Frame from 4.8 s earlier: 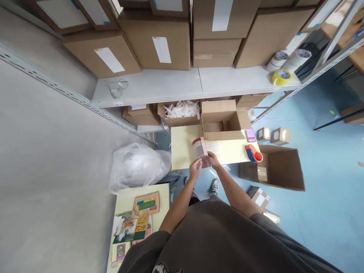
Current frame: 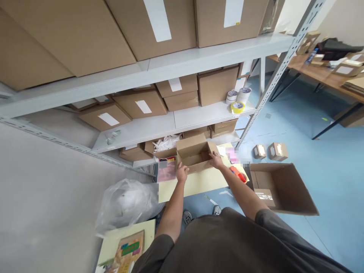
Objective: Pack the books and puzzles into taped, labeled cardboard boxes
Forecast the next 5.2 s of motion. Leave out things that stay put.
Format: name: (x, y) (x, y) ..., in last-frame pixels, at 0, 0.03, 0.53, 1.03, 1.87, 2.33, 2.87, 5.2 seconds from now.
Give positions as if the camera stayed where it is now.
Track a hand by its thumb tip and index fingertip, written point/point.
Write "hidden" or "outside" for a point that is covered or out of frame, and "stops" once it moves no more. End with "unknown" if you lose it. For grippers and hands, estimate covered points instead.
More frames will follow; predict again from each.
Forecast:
pink and red books in clear plastic: (167, 169) (167, 169) (167, 169) (167, 169) (163, 170) (166, 170) (161, 173) (199, 167)
small cardboard box with white labels: (195, 154) (194, 154) (203, 163) (202, 166) stops
left hand: (187, 168)/(188, 168) (186, 169)/(187, 169) (195, 180)/(196, 179) (195, 183)/(194, 177) (156, 174)/(155, 170) (161, 177)/(161, 176) unknown
right hand: (210, 163)/(208, 154) (210, 164)/(207, 155) (218, 175)/(217, 165) (215, 174)/(217, 163) (171, 170)/(173, 162) unknown

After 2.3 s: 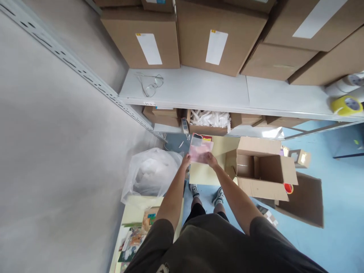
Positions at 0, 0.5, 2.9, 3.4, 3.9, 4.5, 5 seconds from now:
pink and red books in clear plastic: (200, 149) (198, 153) (264, 168) stops
small cardboard box with white labels: (260, 168) (260, 168) (260, 168) (263, 167) (261, 167) (262, 164) (255, 161)

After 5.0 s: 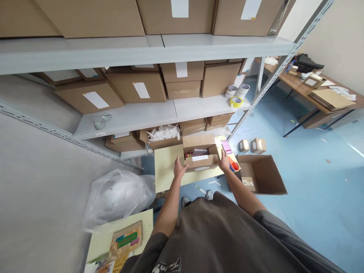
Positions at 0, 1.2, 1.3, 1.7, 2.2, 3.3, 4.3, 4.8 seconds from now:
small cardboard box with white labels: (201, 154) (192, 157) (189, 157) (189, 157) (195, 157) (200, 157) stops
orange and blue tape dispenser: (234, 165) (234, 165) (234, 165) (234, 165) (232, 159) (196, 154) (203, 153) (211, 152)
left hand: (187, 165)/(177, 156) (179, 157)/(174, 154) (176, 157)/(171, 155) (177, 155)/(172, 154) (184, 156)/(178, 155) (185, 158)/(181, 156) (181, 154)/(180, 156) unknown
right hand: (216, 160)/(221, 149) (203, 158)/(204, 149) (200, 158)/(202, 150) (222, 159)/(223, 151) (232, 163)/(232, 163) (195, 158)/(199, 157) (202, 156)/(209, 155) (208, 154)/(215, 153)

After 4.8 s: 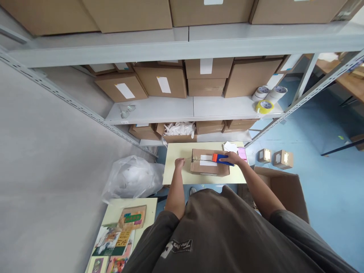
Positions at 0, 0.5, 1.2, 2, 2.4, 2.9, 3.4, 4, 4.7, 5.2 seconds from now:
small cardboard box with white labels: (210, 163) (210, 162) (211, 161) (196, 158) (188, 158) (200, 157) (220, 157) (196, 155) (215, 159) (222, 162)
orange and blue tape dispenser: (222, 159) (221, 159) (237, 160) (216, 159) (196, 155) (207, 154) (260, 162) (205, 152) (218, 157) (262, 169)
right hand: (218, 160)/(226, 160) (218, 160)/(226, 161) (232, 161)/(239, 161) (214, 158)/(223, 162) (191, 156)/(200, 155) (202, 155)/(211, 153) (256, 162)/(265, 164) (202, 153)/(210, 154) (215, 158)/(222, 156) (259, 169)/(268, 171)

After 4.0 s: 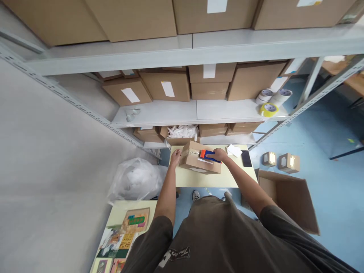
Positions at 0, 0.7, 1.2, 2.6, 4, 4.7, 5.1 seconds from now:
small cardboard box with white labels: (200, 158) (218, 162) (224, 165) (210, 159) (216, 156) (211, 155) (211, 155)
orange and blue tape dispenser: (208, 155) (221, 160) (267, 173) (246, 162) (237, 172) stops
left hand: (181, 149)/(180, 150) (206, 156)/(203, 156) (212, 158)/(209, 158) (201, 153)/(201, 152) (205, 159)/(204, 153) (203, 162)/(200, 158) (222, 145)/(221, 140)
right hand: (206, 156)/(213, 157) (218, 162)/(225, 160) (263, 173)/(273, 175) (242, 162)/(250, 160) (227, 161)/(226, 158) (223, 168)/(225, 159) (236, 156)/(238, 148)

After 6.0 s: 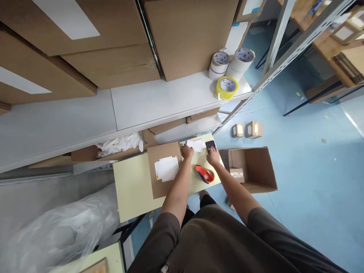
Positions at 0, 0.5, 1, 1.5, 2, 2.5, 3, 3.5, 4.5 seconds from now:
white shipping label: (195, 146) (196, 146) (198, 147) (180, 154) (166, 160) (151, 163) (122, 188) (127, 192) (174, 208)
left hand: (192, 147)/(188, 145) (191, 148)/(189, 145) (192, 150)/(195, 151) (175, 155)/(171, 158) (160, 164)/(159, 168) (161, 173)/(159, 171) (124, 197)/(128, 198) (128, 204)/(133, 201) (172, 207)/(176, 198)
right hand: (208, 156)/(207, 149) (211, 159)/(208, 152) (205, 150)/(206, 142) (196, 152)/(196, 152) (192, 147)/(193, 149) (170, 167)/(170, 163) (139, 192)/(147, 188) (146, 204)/(152, 200) (181, 212)/(182, 207)

